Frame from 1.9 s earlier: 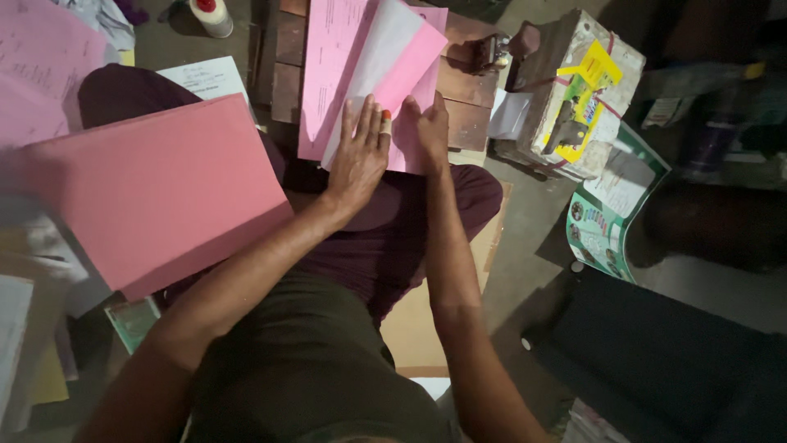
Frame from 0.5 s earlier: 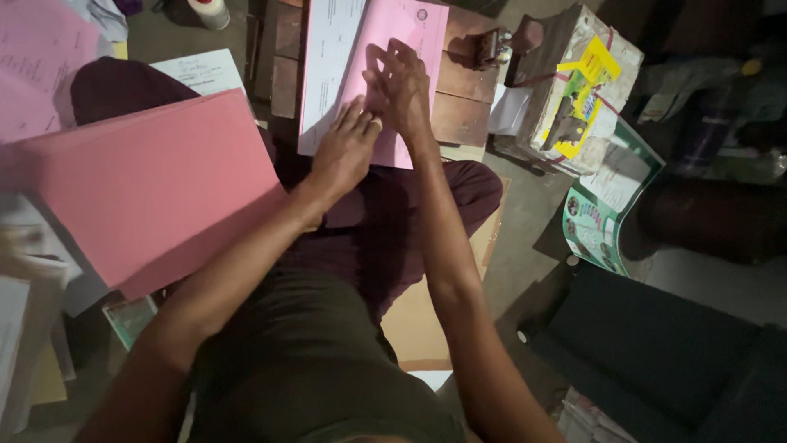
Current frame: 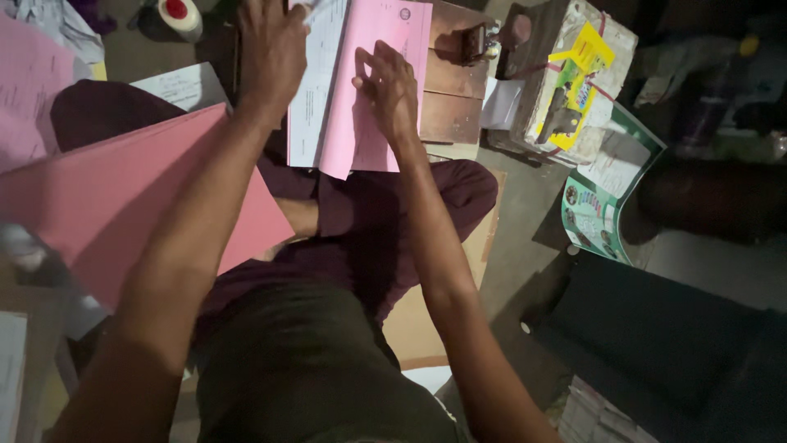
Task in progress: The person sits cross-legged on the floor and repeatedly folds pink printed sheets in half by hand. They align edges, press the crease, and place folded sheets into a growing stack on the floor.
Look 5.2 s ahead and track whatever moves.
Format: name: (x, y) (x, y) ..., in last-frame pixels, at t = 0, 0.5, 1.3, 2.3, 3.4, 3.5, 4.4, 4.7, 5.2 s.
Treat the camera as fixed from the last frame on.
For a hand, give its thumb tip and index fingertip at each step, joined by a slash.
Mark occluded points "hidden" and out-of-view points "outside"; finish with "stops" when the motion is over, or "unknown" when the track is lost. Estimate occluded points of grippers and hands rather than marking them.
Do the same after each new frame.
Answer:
left hand: (305, 29)/(300, 15) (301, 32)/(302, 13) (305, 10)/(299, 14) (306, 31)/outside (312, 17)/(319, 20) (313, 14)/(319, 19) (282, 105)/(266, 106) (283, 94)/(270, 89) (316, 75)/(301, 68)
right hand: (358, 76)/(362, 51) (357, 75)/(361, 48) (360, 75)/(366, 48) (358, 78)/(366, 52) (364, 80)/(383, 38) (364, 79)/(383, 40) (420, 72)/(420, 44) (378, 94)/(391, 56) (383, 105)/(385, 62)

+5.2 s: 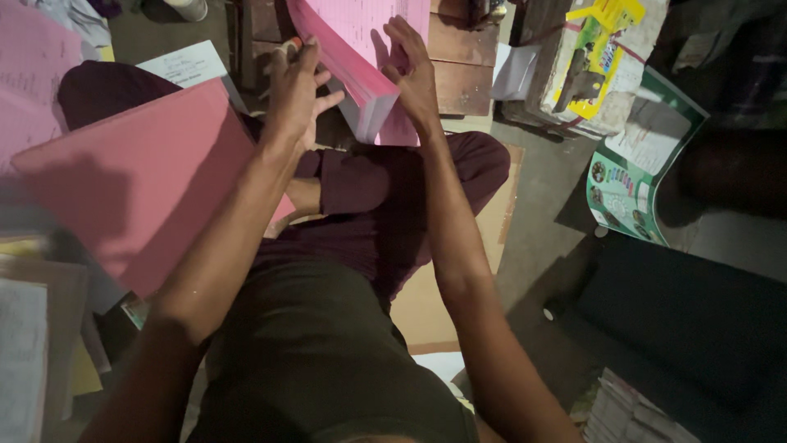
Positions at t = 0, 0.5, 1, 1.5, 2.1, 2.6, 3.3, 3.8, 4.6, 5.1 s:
stack of pink printed forms: (366, 55) (368, 52) (364, 56) (346, 66) (352, 49) (369, 54) (406, 14) (415, 9) (398, 19) (371, 73)
left hand: (312, 40)/(299, 37) (323, 56)/(273, 42) (312, 71)/(287, 32) (314, 68)/(295, 29) (314, 67)/(288, 26) (337, 66)/(318, 18) (339, 29)/(325, 2) (354, 15)/outside (338, 24)/(312, 10) (312, 70)/(285, 27)
right hand: (387, 74)/(386, 26) (398, 67)/(396, 29) (420, 95)/(430, 93) (390, 92)/(388, 79) (408, 75)/(399, 78) (396, 65)/(406, 69) (452, 61)/(446, 52) (455, 48)/(459, 32) (442, 10)/(467, 4) (432, 86)/(428, 85)

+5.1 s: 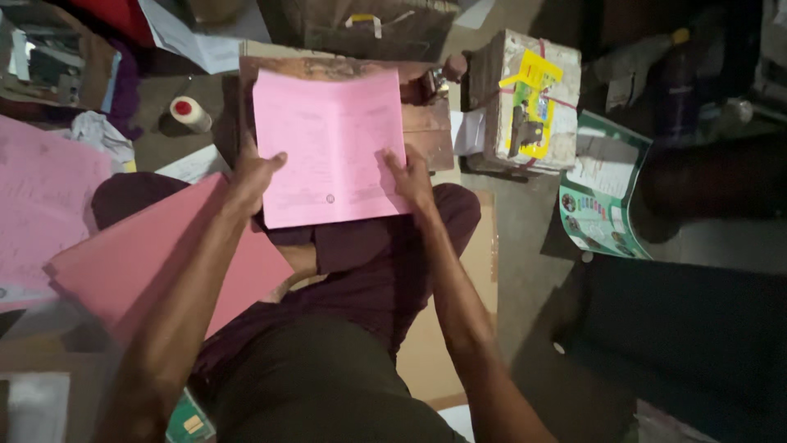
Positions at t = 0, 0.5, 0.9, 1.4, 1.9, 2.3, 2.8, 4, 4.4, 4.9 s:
stack of pink printed forms: (333, 148) (344, 119) (350, 124) (363, 112) (330, 130) (344, 120) (346, 131) (139, 261) (153, 265) (172, 278)
left hand: (285, 153)/(261, 125) (282, 112)/(247, 72) (296, 123)/(286, 66) (322, 116)/(309, 76) (297, 142)/(286, 126) (298, 122)/(269, 89) (301, 145)/(286, 132) (114, 292)/(82, 270) (115, 293)/(90, 265) (128, 297)/(102, 289)
right hand: (384, 149)/(384, 149) (416, 128)/(424, 114) (405, 148)/(410, 133) (423, 143)/(467, 123) (375, 150)/(383, 134) (387, 135)/(394, 125) (380, 160)/(382, 147) (233, 252)/(234, 212) (250, 244)/(246, 219) (252, 266)/(238, 258)

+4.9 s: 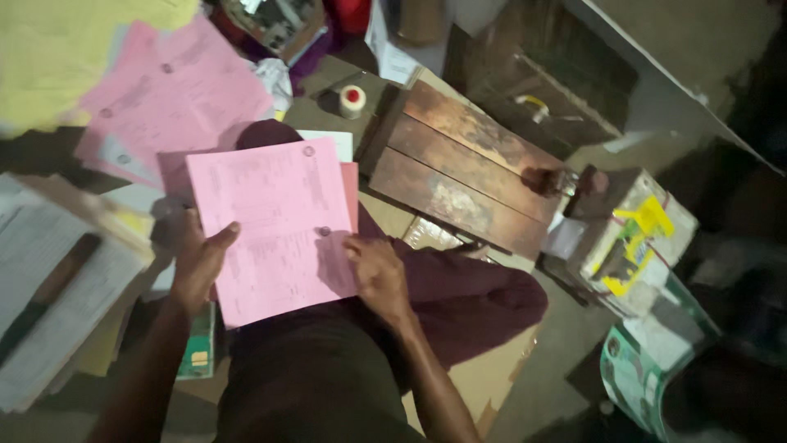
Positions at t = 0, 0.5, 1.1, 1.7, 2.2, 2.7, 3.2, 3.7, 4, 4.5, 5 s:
stack of pink printed forms: (277, 229) (283, 229) (280, 211) stops
metal clipboard clip: (619, 265) (637, 246) (367, 231) (302, 236) (312, 224) stops
stack of pink and white forms: hidden hidden hidden hidden outside outside outside outside outside outside (397, 154)
left hand: (235, 225)/(216, 207) (242, 252)/(233, 227) (240, 223)/(230, 206) (152, 45)/(129, 26) outside outside outside outside outside outside (333, 187)/(335, 116)
right hand: (352, 255)/(345, 243) (669, 253)/(714, 264) (406, 238)/(406, 235) (307, 216)/(308, 192) (301, 163)/(295, 148) outside outside outside outside (341, 104)/(337, 89) (542, 130)/(489, 120)

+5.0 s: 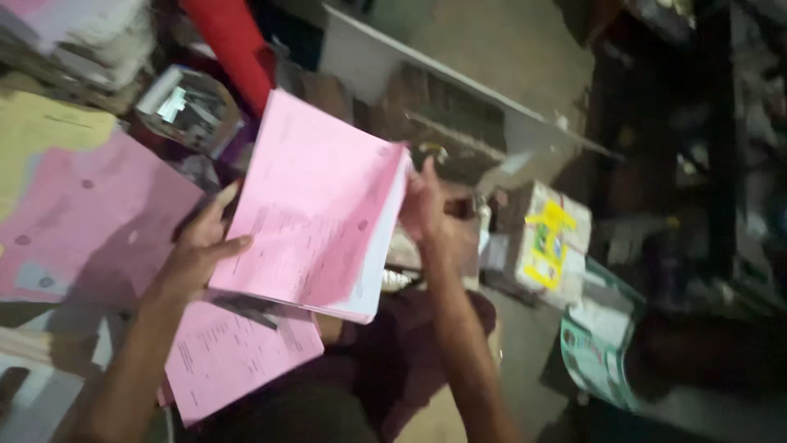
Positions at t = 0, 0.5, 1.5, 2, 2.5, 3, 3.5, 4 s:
stack of pink and white forms: (314, 207) (408, 212) (393, 214) (405, 204) (403, 207) (414, 191) (395, 212) (409, 203)
left hand: (256, 243)/(248, 183) (347, 176)/(340, 163) (360, 217)/(351, 213) (363, 222)/(358, 215) (352, 208)/(342, 209) (360, 219)/(358, 208) (360, 211)/(354, 206) (364, 214)/(354, 206)
right hand: (427, 164)/(387, 166) (463, 233)/(459, 225) (432, 239)/(429, 250) (446, 244)/(439, 242) (464, 233)/(457, 223) (446, 246)/(443, 245) (439, 235)/(443, 226) (451, 241)/(453, 231)

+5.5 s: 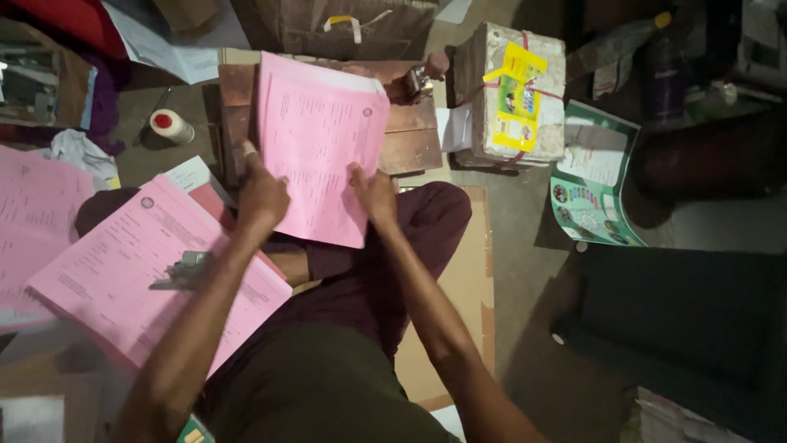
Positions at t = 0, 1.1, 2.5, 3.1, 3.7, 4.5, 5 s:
stack of pink and white forms: (320, 148) (338, 107) (329, 105) (330, 97) (322, 90) (311, 142) (332, 117)
left hand: (292, 176)/(253, 145) (287, 167)/(283, 160) (264, 106)/(247, 71) (280, 104)/(262, 76) (310, 125)/(262, 83) (281, 155)/(272, 143) (269, 134)/(255, 105)
right hand: (351, 164)/(359, 178) (376, 164)/(375, 158) (393, 116)/(389, 99) (375, 119)/(372, 117) (348, 114)/(380, 28) (355, 159)/(373, 142) (394, 139)/(396, 137)

